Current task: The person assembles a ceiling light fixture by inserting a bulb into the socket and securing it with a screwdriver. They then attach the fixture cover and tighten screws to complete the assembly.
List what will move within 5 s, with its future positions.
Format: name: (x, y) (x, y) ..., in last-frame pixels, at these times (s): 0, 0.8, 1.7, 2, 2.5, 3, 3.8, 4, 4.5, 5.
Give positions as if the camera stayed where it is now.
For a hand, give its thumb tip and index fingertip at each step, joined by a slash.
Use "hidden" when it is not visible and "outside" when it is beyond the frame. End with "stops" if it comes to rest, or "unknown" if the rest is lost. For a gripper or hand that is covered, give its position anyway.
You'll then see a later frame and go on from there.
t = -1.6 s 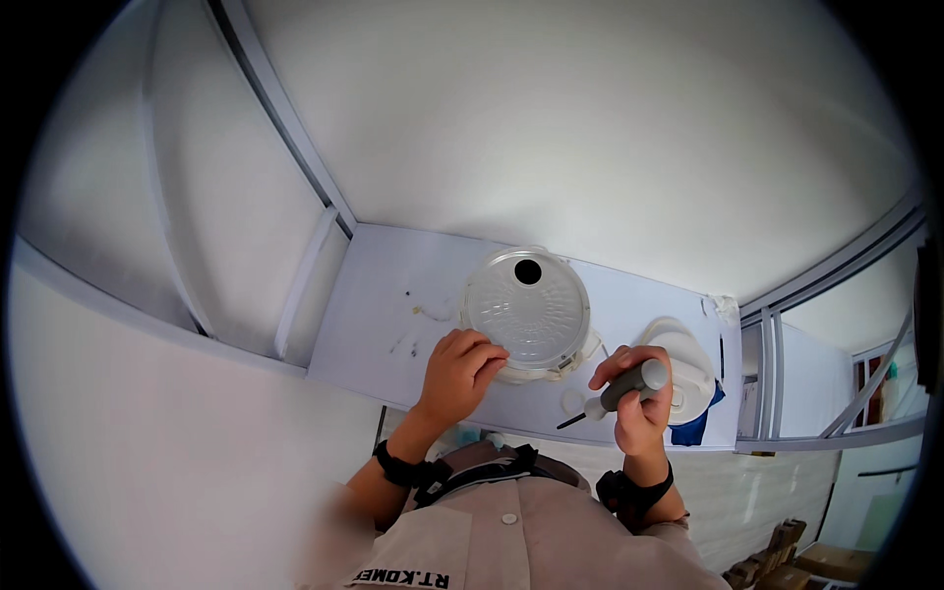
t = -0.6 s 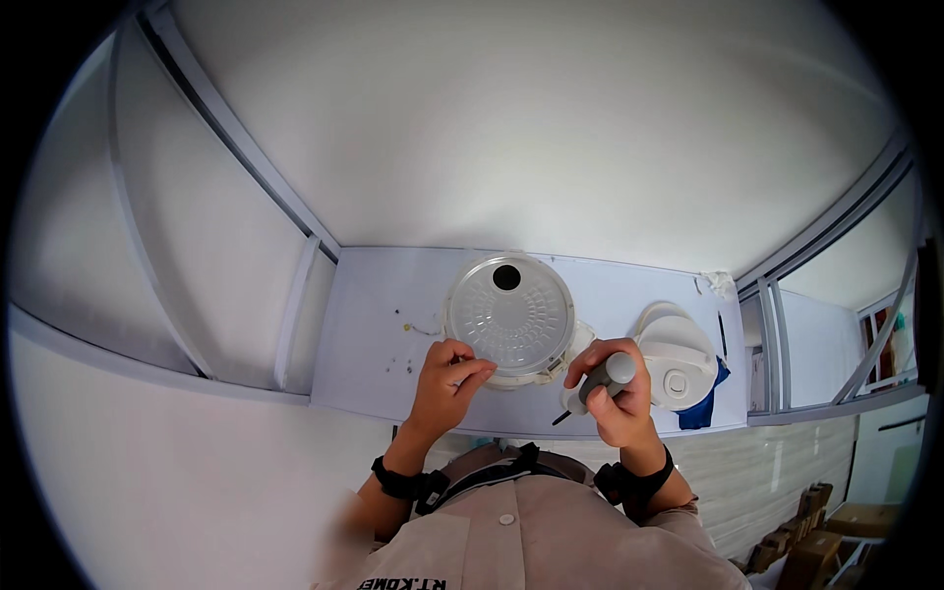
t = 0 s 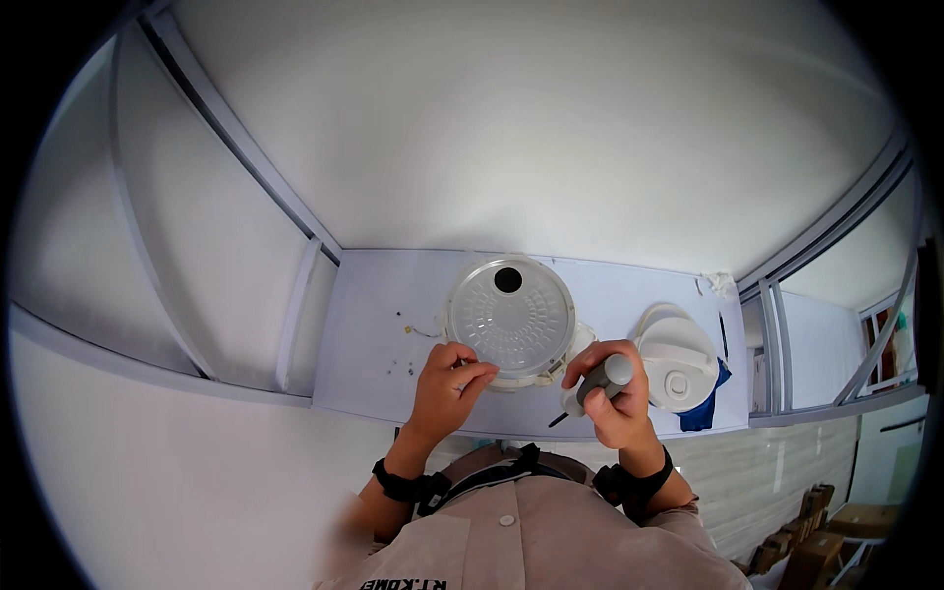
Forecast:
grey-handled screwdriver: (594, 383) (555, 367) (541, 364) (530, 356) (524, 356) (506, 356) (498, 355) (507, 350) (513, 347) (512, 359)
right hand: (586, 401)/(589, 357) (530, 410)/(554, 332) (508, 403)/(534, 334) (512, 382)/(526, 307) (491, 386)/(517, 311) (495, 387)/(487, 315) (498, 374)/(479, 323) (501, 368)/(489, 319) (504, 357)/(489, 322) (493, 378)/(484, 332)

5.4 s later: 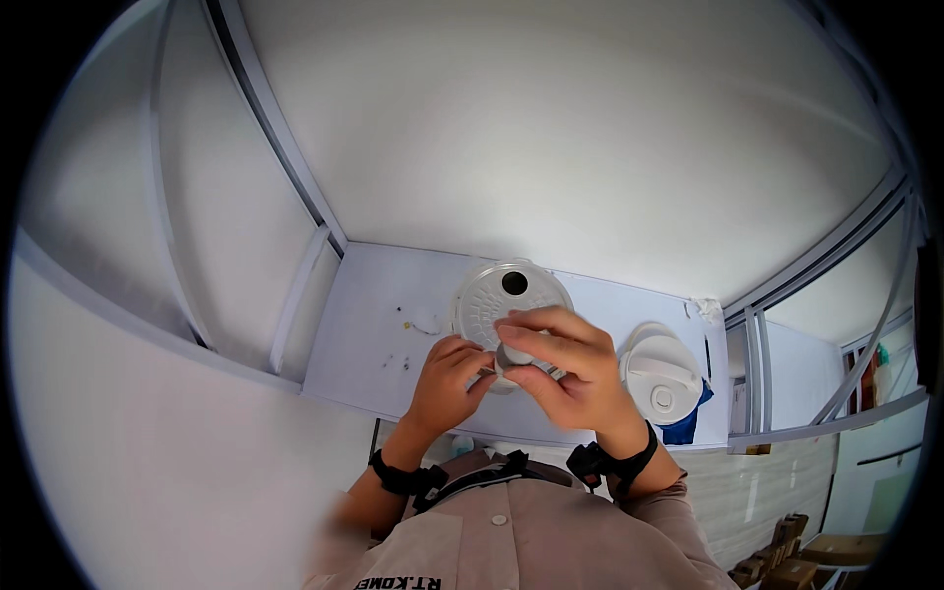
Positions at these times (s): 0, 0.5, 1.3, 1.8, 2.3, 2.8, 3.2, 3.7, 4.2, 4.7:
grey-handled screwdriver: (512, 355) (517, 351) (506, 351) (513, 340) (516, 346) (509, 349) (523, 340) (528, 349) (450, 383) (433, 381)
left hand: (491, 376)/(493, 361) (492, 375)/(495, 360) (508, 371)/(491, 359) (503, 370)/(488, 360) (499, 369)/(488, 363) (492, 369)/(492, 358) (452, 356)/(447, 342) (433, 385)/(430, 377) (406, 377)/(398, 364) (393, 372)/(386, 365)
right hand: (502, 380)/(497, 334) (515, 371)/(515, 310) (497, 372)/(493, 321) (503, 359)/(498, 307) (497, 368)/(500, 321) (496, 370)/(498, 327) (507, 365)/(517, 312) (511, 373)/(520, 313) (456, 400)/(431, 359) (438, 393)/(417, 367)

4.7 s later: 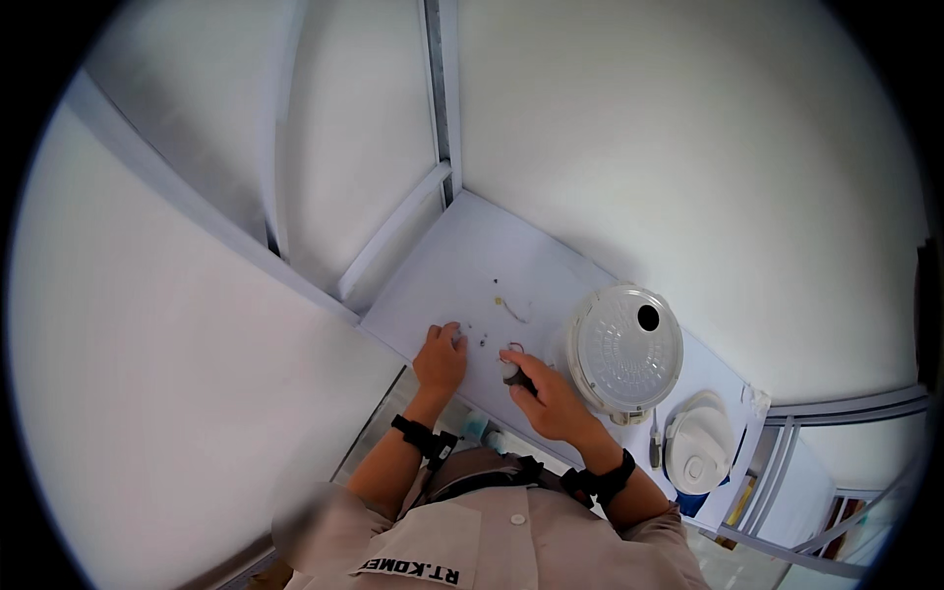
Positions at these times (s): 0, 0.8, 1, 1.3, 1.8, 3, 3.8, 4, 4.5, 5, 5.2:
grey-handled screwdriver: (515, 376) (582, 394) (648, 405) (698, 420) (644, 404) (666, 369) (671, 386) (669, 395) (663, 403) stops
left hand: (461, 339)/(456, 329) (540, 362)/(547, 355) (564, 379)/(570, 374) (578, 379)/(580, 372) (577, 357)/(581, 350) (552, 361)/(554, 357) (562, 381)/(564, 376) stops
right hand: (514, 390)/(504, 355) (575, 403)/(577, 353) (650, 417)/(664, 358) (711, 437)/(742, 383) (662, 382)/(661, 356) (678, 348)/(680, 326) (678, 372)/(680, 340) (673, 388)/(675, 352) (668, 394)/(670, 357) (665, 398)/(665, 361) (662, 400)/(662, 363)

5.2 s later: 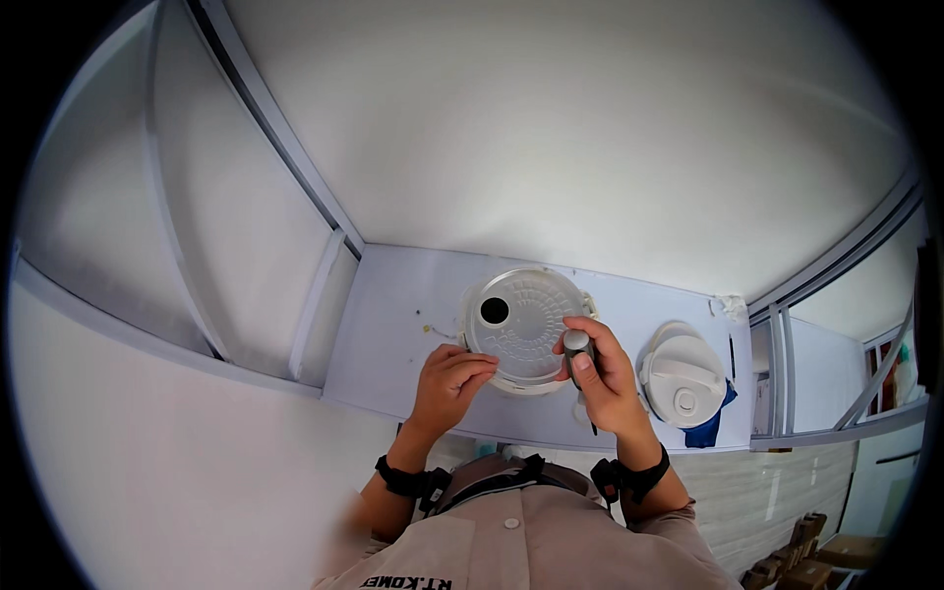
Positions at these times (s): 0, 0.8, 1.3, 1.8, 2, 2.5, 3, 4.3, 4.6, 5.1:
grey-handled screwdriver: (578, 358) (573, 352) (538, 389) (550, 385) (555, 381) (525, 391) (535, 385) (558, 359) (565, 349) (558, 349)
white rice cooker with metal inner lid: (528, 327) (528, 327) (530, 325) (527, 325) (527, 324) (526, 324) (521, 321) (521, 315) (520, 312) (517, 307)
right hand: (575, 354)/(565, 320) (570, 356)/(558, 322) (526, 395)/(524, 367) (529, 390)/(535, 367) (532, 384)/(536, 363) (525, 393)/(515, 376) (523, 385)/(520, 371) (539, 354)/(542, 345) (543, 345)/(550, 336) (529, 346)/(539, 336)

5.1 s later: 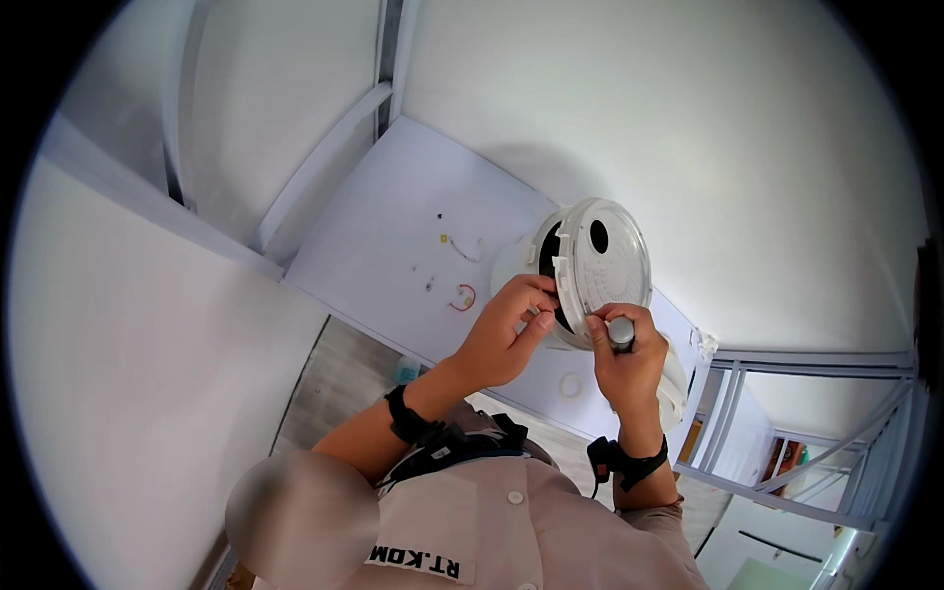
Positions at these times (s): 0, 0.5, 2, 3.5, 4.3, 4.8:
grey-handled screwdriver: (621, 335) (615, 338) (573, 364) (576, 378) stops
white rice cooker with metal inner lid: (594, 273) (600, 274) (588, 288) (587, 302) stops
left hand: (548, 317)/(549, 309) (546, 300)/(554, 300) (508, 284)/(504, 278) (515, 294)/(521, 284) (513, 293)/(512, 285) (518, 293)/(513, 288)
right hand: (588, 318)/(607, 314) (581, 325)/(602, 318) (559, 352)/(573, 350) (562, 368)/(574, 364) (566, 370)/(573, 362) (568, 376)/(580, 365)

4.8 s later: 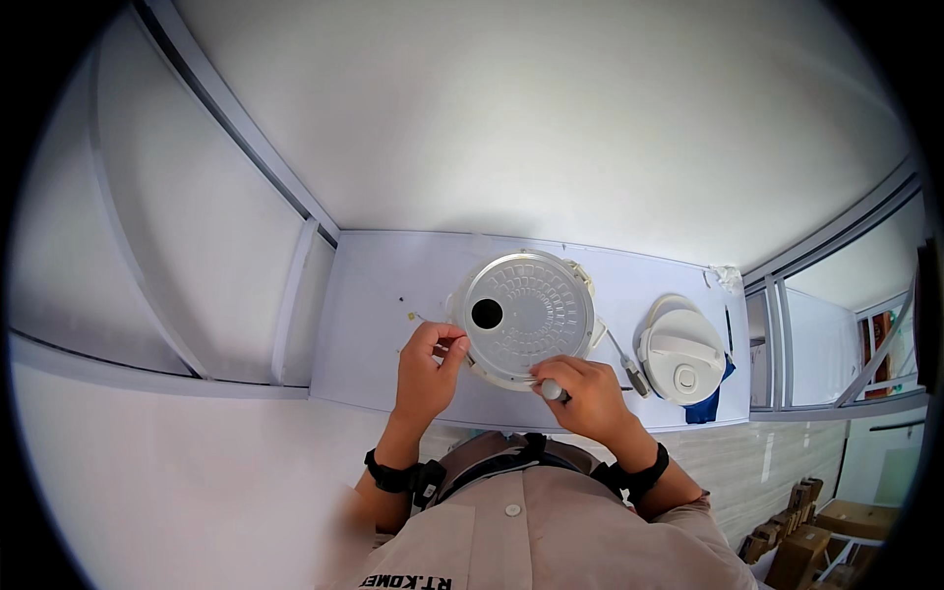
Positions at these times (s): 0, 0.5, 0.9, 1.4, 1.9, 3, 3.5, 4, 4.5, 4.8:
grey-handled screwdriver: (555, 391) (570, 383) (572, 379) (573, 380) (573, 377) (583, 381) (691, 382) (665, 342) (666, 344) (656, 331)
left hand: (463, 339)/(459, 336) (464, 341)/(458, 336) (464, 341)/(458, 338) (451, 339)/(447, 336) (444, 342)/(441, 340) (455, 366)/(454, 360) (453, 353)/(446, 343) (574, 381)/(582, 352) (570, 365)/(588, 344) (570, 365)/(588, 343)
right hand: (543, 390)/(543, 378) (547, 385)/(554, 370) (547, 384)/(555, 369) (545, 382)/(554, 367) (546, 382)/(555, 367) (556, 381)/(563, 366) (710, 385)/(724, 351) (645, 347)/(688, 307) (650, 345)/(689, 314) (617, 330)/(672, 298)

